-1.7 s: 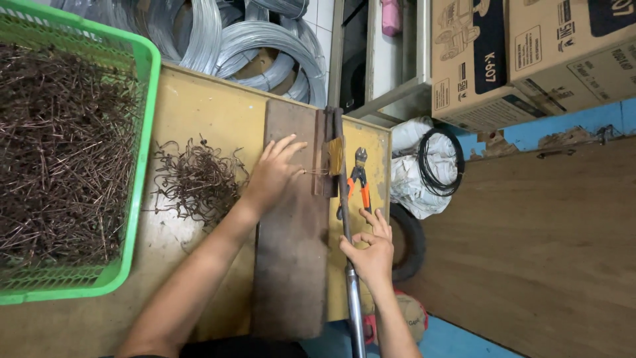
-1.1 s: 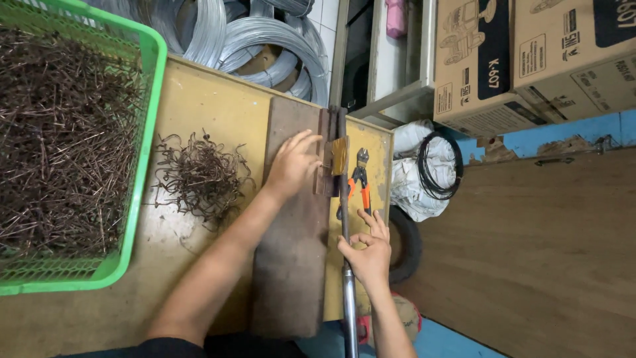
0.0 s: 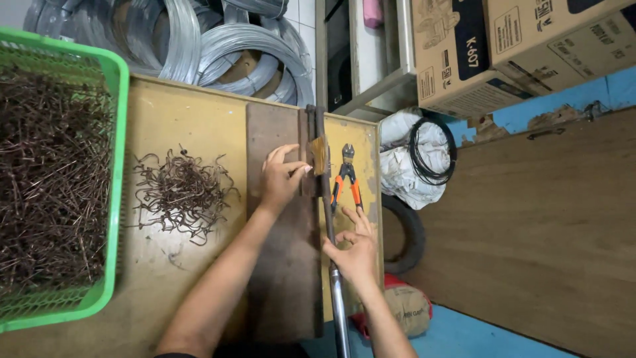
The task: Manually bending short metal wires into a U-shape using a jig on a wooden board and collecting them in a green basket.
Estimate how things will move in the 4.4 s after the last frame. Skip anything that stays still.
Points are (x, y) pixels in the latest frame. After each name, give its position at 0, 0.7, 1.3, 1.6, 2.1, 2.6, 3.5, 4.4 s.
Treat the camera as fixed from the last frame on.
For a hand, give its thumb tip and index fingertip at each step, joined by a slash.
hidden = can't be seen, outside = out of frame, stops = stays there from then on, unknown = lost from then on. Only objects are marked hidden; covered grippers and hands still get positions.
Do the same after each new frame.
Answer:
right hand: (324, 242)/(332, 246) (321, 243)/(331, 246) (321, 243)/(331, 248) (320, 244)/(330, 247) (317, 256)/(317, 253) (319, 243)/(324, 263) (317, 242)/(316, 257) (315, 241)/(315, 255)

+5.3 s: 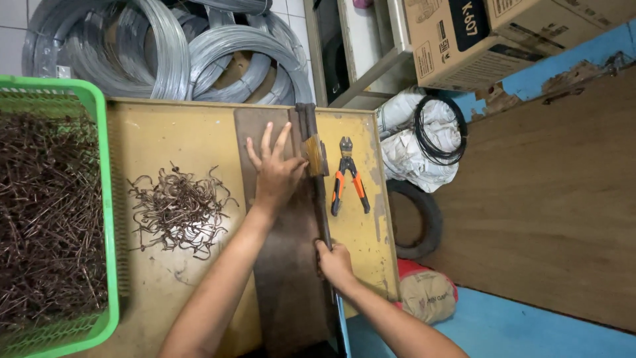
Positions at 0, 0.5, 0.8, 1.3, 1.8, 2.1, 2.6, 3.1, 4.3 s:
short copper-colored wire: (308, 162) (310, 162) (309, 164) (308, 164) (306, 168) (306, 169) (306, 172) (309, 173) (309, 176)
left hand: (305, 164)/(302, 164) (306, 164)/(302, 165) (306, 165)/(302, 165) (304, 165)/(302, 166) (302, 169)/(299, 169) (303, 170)/(299, 169) (303, 173)/(300, 172) (304, 176)/(302, 175) (302, 180)/(301, 177)
right hand: (318, 243)/(317, 259) (317, 241)/(316, 259) (320, 247)/(326, 249) (317, 246)/(328, 247) (323, 247)/(333, 249) stops

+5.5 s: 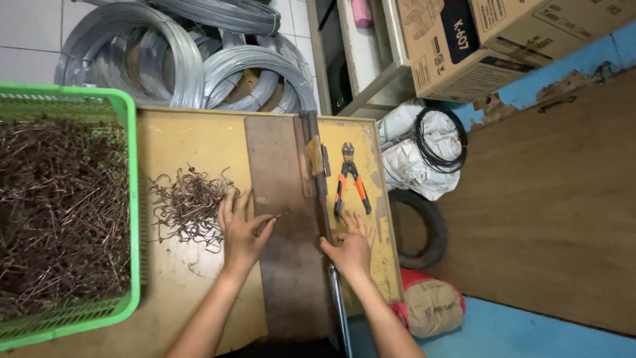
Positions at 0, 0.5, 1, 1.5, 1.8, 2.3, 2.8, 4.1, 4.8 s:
metal bending jig lever: (329, 237) (325, 235) (316, 241) (316, 241) (316, 241) (316, 241) (316, 241) (316, 241) (335, 238)
short copper-colored wire: (280, 215) (281, 222) (230, 226) (194, 227) (200, 222) hidden hidden hidden hidden
short copper-colored wire: hidden hidden hidden hidden hidden hidden hidden (261, 188) (302, 171)
left hand: (275, 220)/(271, 219) (277, 226)/(272, 223) (223, 237)/(219, 233) (184, 235)/(179, 231) (182, 251)/(170, 237) (54, 270)/(45, 260) (45, 256)/(28, 249) (248, 194)/(248, 190) (289, 175)/(289, 171)
right hand: (321, 240)/(329, 245) (314, 230)/(329, 213) (239, 228)/(237, 218) (210, 227)/(211, 216) (208, 225)/(212, 218) (77, 230)/(84, 218) (36, 232)/(42, 234) (276, 185)/(275, 183) (318, 230)/(327, 229)

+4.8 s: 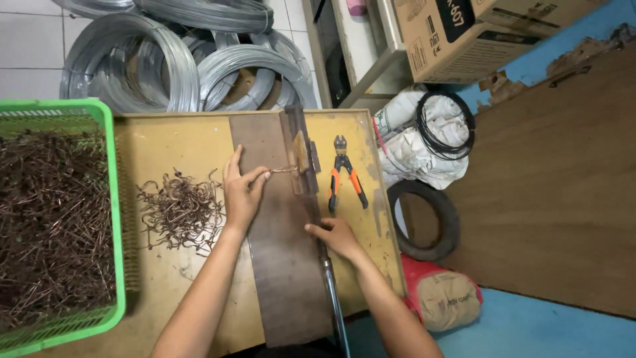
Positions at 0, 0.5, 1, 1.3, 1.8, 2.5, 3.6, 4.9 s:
short copper-colored wire: (283, 170) (280, 170) (281, 167) (280, 166) (287, 164) (293, 162) stops
left hand: (270, 175)/(269, 171) (268, 176)/(267, 171) (268, 172)/(266, 168) (268, 171)/(266, 167) (277, 168)/(277, 165) (291, 165)/(289, 162) stops

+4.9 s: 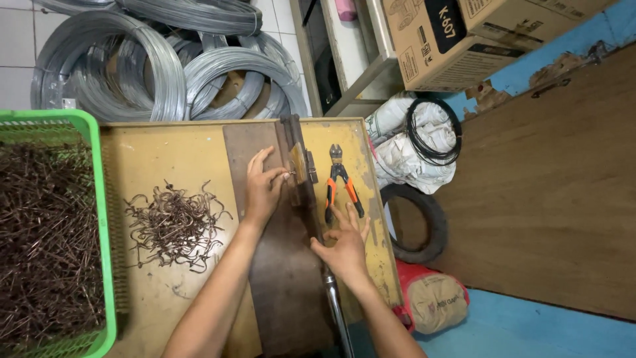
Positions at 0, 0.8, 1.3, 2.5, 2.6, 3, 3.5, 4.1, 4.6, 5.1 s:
right hand: (312, 240)/(321, 242) (313, 267)/(318, 285) (309, 267)/(320, 283) (315, 260)/(314, 274) (315, 260)/(315, 276) (317, 259)/(319, 277) (315, 256)/(315, 271) (311, 260)/(312, 273) (315, 257)/(327, 254) (317, 258)/(326, 258)

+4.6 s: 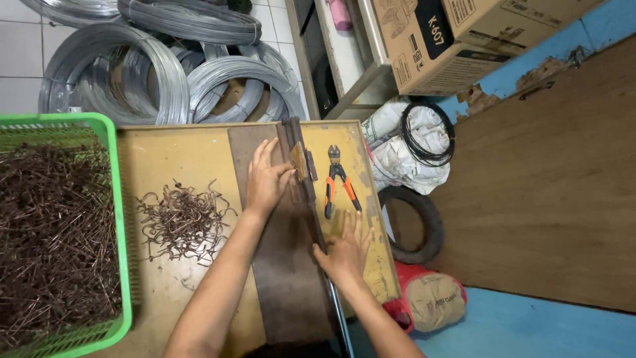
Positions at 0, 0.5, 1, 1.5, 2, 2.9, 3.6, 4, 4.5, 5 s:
metal bending jig lever: (322, 244) (323, 244) (330, 243) (332, 245) (323, 247) (308, 241) stops
short copper-colored wire: (297, 170) (294, 172) (295, 179) (299, 197) (273, 227) (195, 241) hidden hidden hidden hidden
short copper-colored wire: hidden hidden hidden hidden hidden hidden hidden hidden (49, 277) (185, 244)
left hand: (293, 174)/(292, 172) (291, 176)/(291, 172) (293, 182)/(293, 179) (293, 198)/(291, 195) (267, 235)/(265, 229) (179, 256)/(178, 248) (135, 296)/(132, 292) (43, 291)/(40, 282) (44, 289)/(35, 281) (160, 259)/(167, 231)
right hand: (316, 247)/(328, 245) (318, 247)/(326, 247) (323, 244)/(333, 249) (323, 244)/(333, 248) (317, 252)/(327, 250) (214, 236)/(211, 225) (92, 245)/(94, 238) (60, 260)/(74, 251) (40, 270)/(58, 269) (201, 253)/(196, 252)

